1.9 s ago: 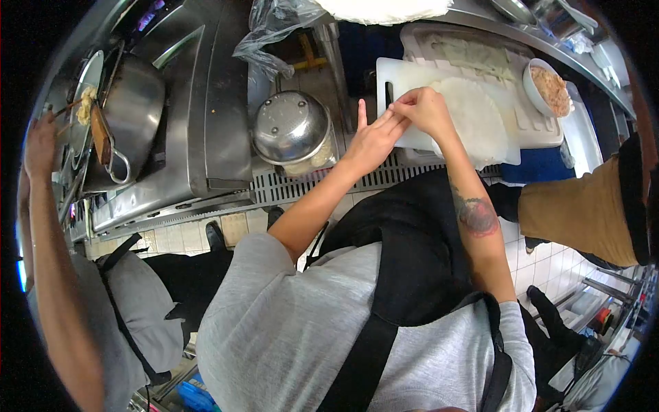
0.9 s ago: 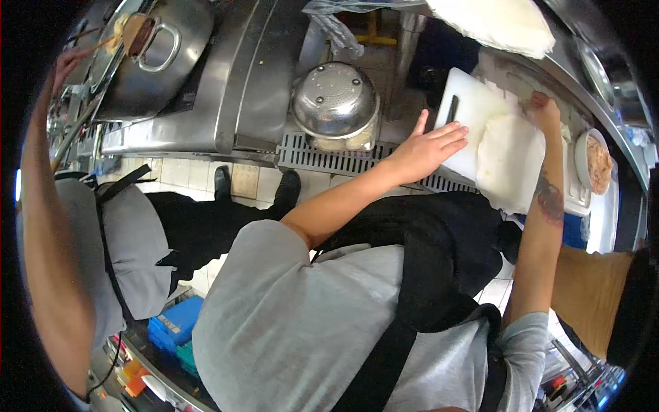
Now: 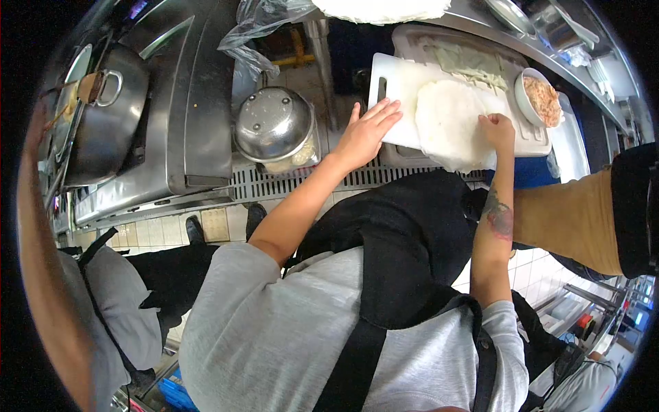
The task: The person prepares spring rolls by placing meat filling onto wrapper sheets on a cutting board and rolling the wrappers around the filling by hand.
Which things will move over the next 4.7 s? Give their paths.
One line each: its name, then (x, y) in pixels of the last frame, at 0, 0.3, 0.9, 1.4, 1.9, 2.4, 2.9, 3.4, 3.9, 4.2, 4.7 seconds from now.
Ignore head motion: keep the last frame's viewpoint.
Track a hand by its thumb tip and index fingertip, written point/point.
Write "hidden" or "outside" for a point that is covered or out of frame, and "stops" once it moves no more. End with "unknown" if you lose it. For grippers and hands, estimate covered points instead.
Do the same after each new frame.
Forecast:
left hand: (374, 136)/(401, 115) (375, 135)/(401, 115) (387, 123)/(409, 108) (365, 136)/(389, 117) (361, 138)/(389, 119) (364, 137)/(389, 120) (364, 136)/(389, 119) (362, 139)/(389, 119) (366, 135)/(389, 119) (368, 136)/(390, 119) (363, 140)/(391, 118)
right hand: (480, 116)/(490, 117) (489, 115)/(496, 109) (500, 17)/(505, 13) (490, 29)/(499, 19) (450, 109)/(472, 93) (453, 126)/(473, 110) (482, 160)/(501, 155) (500, 25)/(512, 18) (417, 128)/(415, 99) (411, 156)/(401, 120) (473, 99)/(478, 83)

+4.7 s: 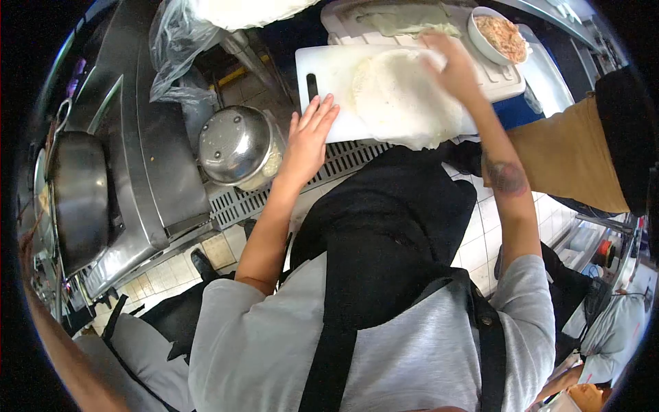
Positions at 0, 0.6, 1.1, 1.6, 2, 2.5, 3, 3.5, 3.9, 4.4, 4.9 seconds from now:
portion of pink minced meat filling: hidden hidden hidden (518, 36) (431, 67) (417, 89) (430, 92) (426, 92) (426, 93) (421, 95) (419, 91)
left hand: (317, 137)/(337, 106) (321, 134)/(338, 106) (323, 133)/(340, 106) (323, 128)/(341, 101) (341, 102)/(360, 80) (367, 113)/(364, 81) (422, 101)/(428, 74) (419, 102)/(425, 77) (421, 100)/(427, 84) (411, 96)/(415, 90) (417, 97)/(418, 85)
right hand: (421, 58)/(422, 39) (500, 38)/(513, 37) (499, 42)/(510, 33) (511, 28)/(517, 25) (440, 85)/(432, 64) (425, 95)/(425, 89) (443, 88)/(440, 73) (442, 101)/(439, 77) (428, 102)/(431, 87) (428, 98)/(430, 93) (421, 101)/(425, 91)

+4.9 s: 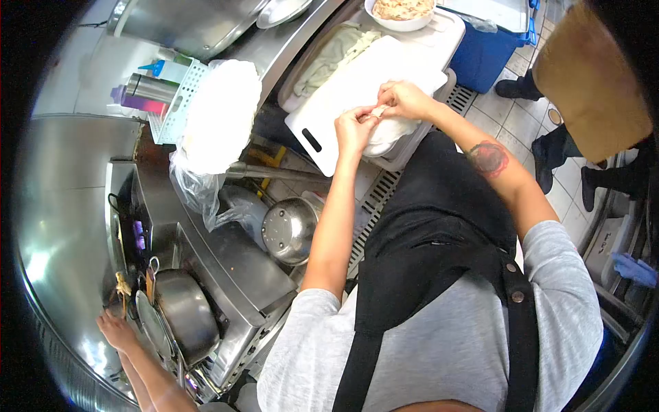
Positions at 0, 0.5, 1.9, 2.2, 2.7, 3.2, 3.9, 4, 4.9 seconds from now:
portion of pink minced meat filling: (376, 112) (380, 110) (400, 95) (399, 96) (399, 95) (397, 93) (388, 102) (389, 101) (371, 116)
left hand: (378, 119)/(372, 108) (370, 127)/(365, 113) (399, 111)/(389, 94) (397, 104)/(392, 94) (404, 96)/(399, 87) (381, 113)/(377, 101) (372, 118)/(359, 104) (368, 116)/(358, 105) (378, 111)/(372, 105)
right hand: (382, 119)/(380, 109) (396, 115)/(384, 102) (407, 94)/(401, 85) (408, 90)/(408, 87) (413, 98)/(402, 85) (421, 93)/(401, 75) (423, 17)/(418, 14) (423, 16)/(419, 12) (381, 108)/(380, 104)

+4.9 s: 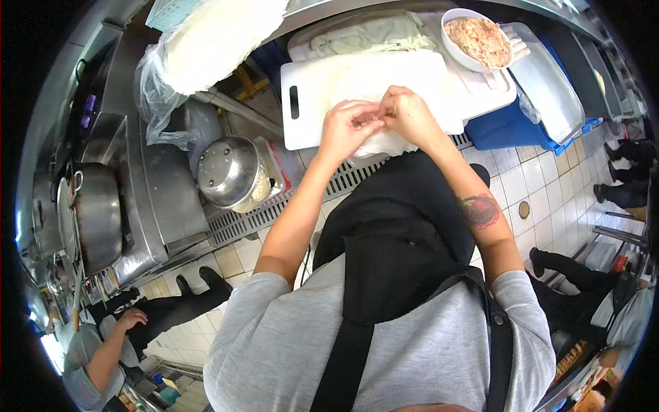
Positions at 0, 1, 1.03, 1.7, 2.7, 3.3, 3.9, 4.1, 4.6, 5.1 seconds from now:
portion of pink minced meat filling: (369, 121) (381, 120) (380, 119) (386, 119) (371, 121) (371, 121) (411, 119) (400, 119) (390, 120) (382, 119)
left hand: (378, 121)/(377, 111) (363, 127)/(367, 114) (363, 128)/(366, 114) (351, 130)/(357, 114) (421, 129)/(421, 113) (423, 126)/(422, 112) (418, 125)/(417, 116) (390, 128)/(390, 117) (351, 132)/(353, 111) (344, 124)/(345, 116)
right hand: (383, 119)/(386, 114) (395, 132)/(393, 112) (394, 132)/(393, 110) (419, 127)/(419, 112) (437, 119)/(437, 116) (439, 115)/(437, 104) (426, 127)/(422, 110) (428, 130)/(424, 112) (423, 137)/(421, 113) (410, 132)/(416, 113)

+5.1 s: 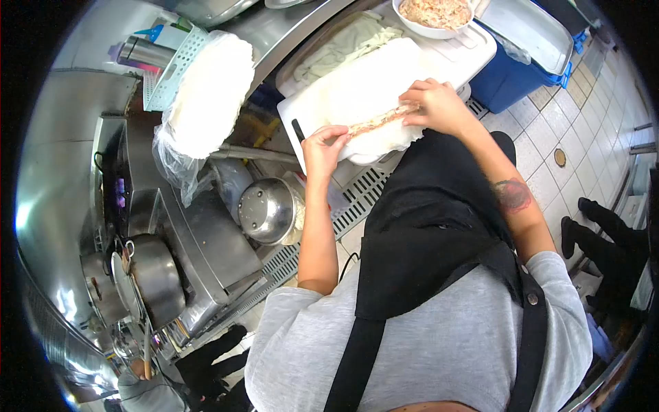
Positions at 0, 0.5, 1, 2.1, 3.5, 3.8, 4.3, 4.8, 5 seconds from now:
portion of pink minced meat filling: (377, 121) (374, 124) (386, 120) (356, 131) (363, 129) (355, 130) (354, 133) stops
left hand: (346, 137)/(344, 130) (351, 143)/(352, 128) (338, 147)/(334, 140) (357, 140)/(342, 127) (364, 135)/(357, 124) (366, 139)/(358, 126) (361, 139)/(349, 122) (315, 148)/(305, 141) (305, 161)/(294, 154)
right hand: (406, 122)/(405, 103) (398, 121)/(399, 113) (451, 34)/(442, 21) (364, 127)/(360, 121) (368, 128)/(366, 122) (355, 135)/(356, 117) (365, 130)/(360, 120) (356, 131)/(347, 119) (356, 147)/(338, 132)

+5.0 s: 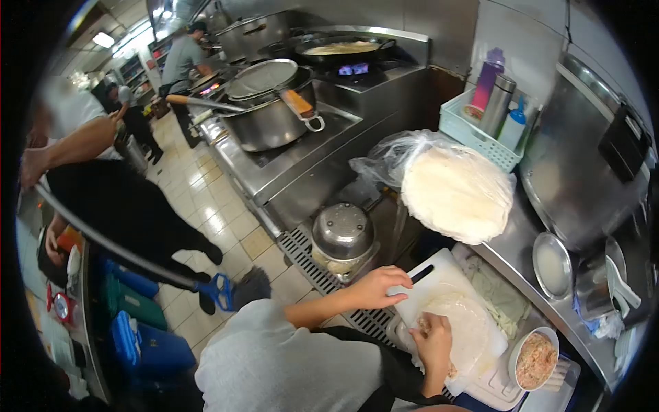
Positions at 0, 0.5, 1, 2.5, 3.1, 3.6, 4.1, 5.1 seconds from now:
portion of pink minced meat filling: (425, 330) (428, 327) (428, 331) (429, 382) stops
left hand: (404, 299)/(409, 289) (406, 292)/(411, 284) (406, 294)/(409, 287) (450, 309)/(461, 300) (483, 368)/(497, 361) outside/(474, 411) (457, 411)/(467, 410) (470, 356)/(479, 334)
right hand: (415, 332)/(427, 317) (419, 329)/(425, 318) (422, 332)/(429, 321) (477, 374)/(500, 369) outside unknown

